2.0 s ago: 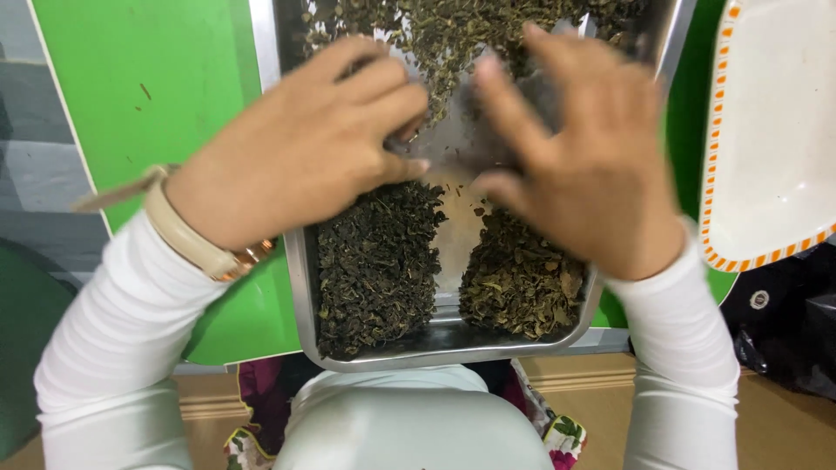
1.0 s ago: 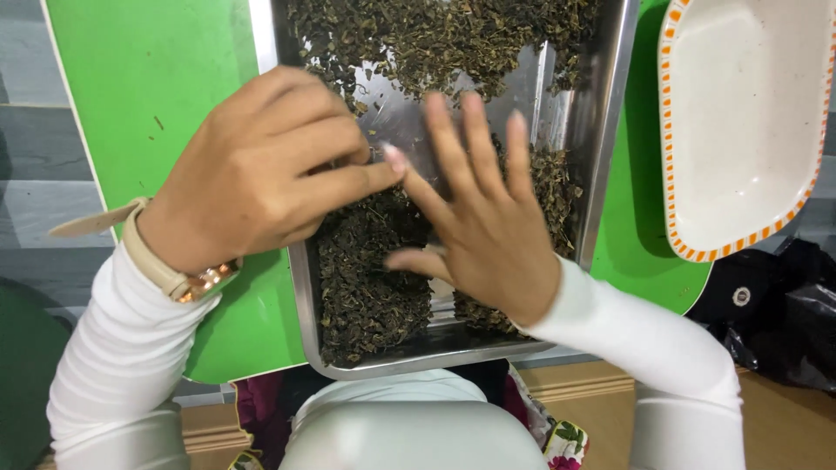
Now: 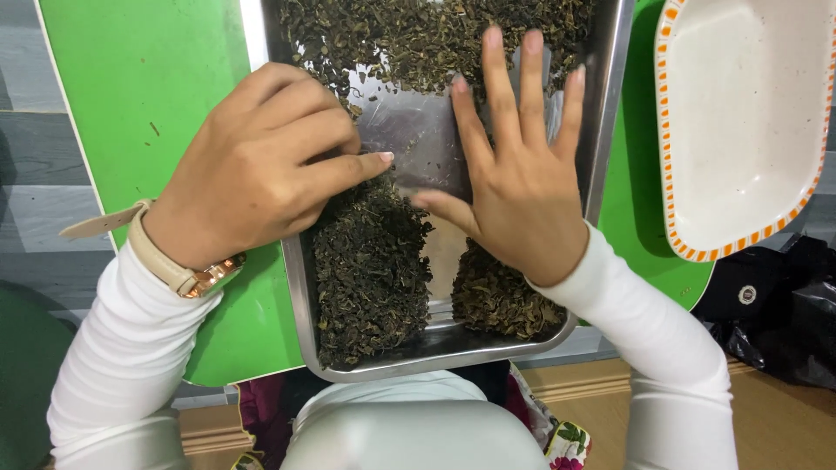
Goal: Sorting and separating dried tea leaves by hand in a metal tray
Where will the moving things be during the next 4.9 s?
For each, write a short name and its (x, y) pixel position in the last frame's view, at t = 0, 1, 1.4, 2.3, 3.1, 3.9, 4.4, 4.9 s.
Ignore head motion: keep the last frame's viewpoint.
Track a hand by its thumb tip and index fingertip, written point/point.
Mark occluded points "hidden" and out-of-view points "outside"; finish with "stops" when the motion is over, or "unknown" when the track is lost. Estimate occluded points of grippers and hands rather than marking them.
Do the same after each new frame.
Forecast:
pile of olive-brown tea leaves: (507, 287) (515, 252) (518, 269) (537, 262) (523, 252) (526, 270) (526, 247) (526, 247)
left hand: (373, 150)/(377, 159) (370, 143)/(379, 153) (358, 154)/(366, 159) (158, 281)/(183, 258) (200, 275)/(231, 255) (205, 275)/(238, 256) (203, 278)/(238, 260) (373, 243)/(404, 227)
right hand: (395, 203)/(451, 74) (539, 191)/(498, 174) (494, 212)/(476, 196) (638, 238)/(610, 247) (571, 180)/(577, 176) (505, 239)/(505, 222) (618, 184)/(622, 166) (620, 238)/(621, 235)

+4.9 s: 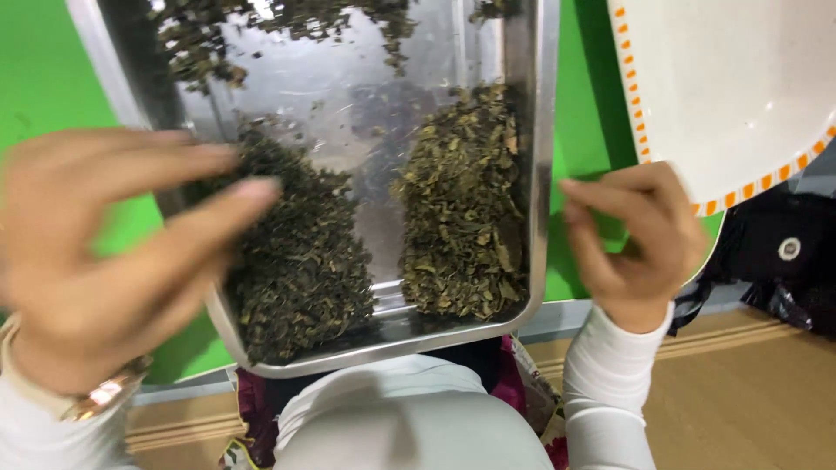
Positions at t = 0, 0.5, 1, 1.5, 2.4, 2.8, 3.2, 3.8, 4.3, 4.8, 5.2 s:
left hand: (227, 215)/(268, 193) (448, 136)/(454, 119) (458, 97)/(469, 104) (485, 119)/(481, 114) (335, 156)/(335, 145) (376, 112)/(383, 109) (428, 124)/(408, 131) (280, 157)/(286, 147) (118, 391)/(154, 309) (157, 394)/(197, 358) (177, 329)/(206, 333)
right hand: (575, 188)/(571, 184) (535, 211)/(531, 210) (532, 215)/(533, 211) (530, 214)/(530, 210) (494, 113)/(500, 119) (445, 106)/(463, 92) (493, 91)/(503, 87) (326, 297)/(305, 288) (586, 327)/(584, 321) (564, 293)/(575, 295) (542, 280)/(542, 289)

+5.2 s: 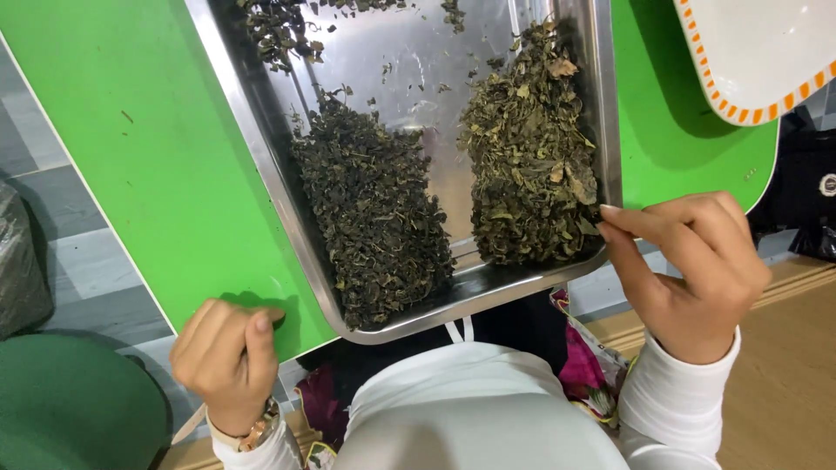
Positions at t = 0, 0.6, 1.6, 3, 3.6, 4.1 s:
small dried tea leaf piece: hidden (426, 131) (479, 146) hidden hidden hidden
left hand: (257, 313)/(278, 324) (275, 292)/(265, 331) (270, 291)/(261, 330) (281, 289)/(272, 327) (307, 262)/(299, 289) (289, 224)/(279, 264)
right hand: (606, 208)/(608, 215) (431, 118)/(447, 125) (482, 145)/(479, 145) (598, 88)/(613, 87) (564, 59)/(563, 35) (551, 25)/(539, 8)

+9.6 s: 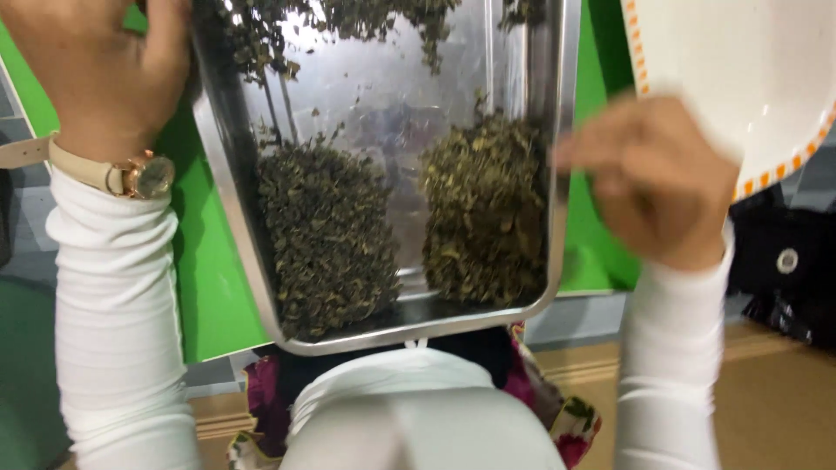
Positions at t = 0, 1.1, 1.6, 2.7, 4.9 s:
right hand: (615, 140)/(558, 161) (569, 246)/(556, 251) (572, 242)/(560, 248) (556, 118)/(574, 165) (536, 109)/(539, 112)

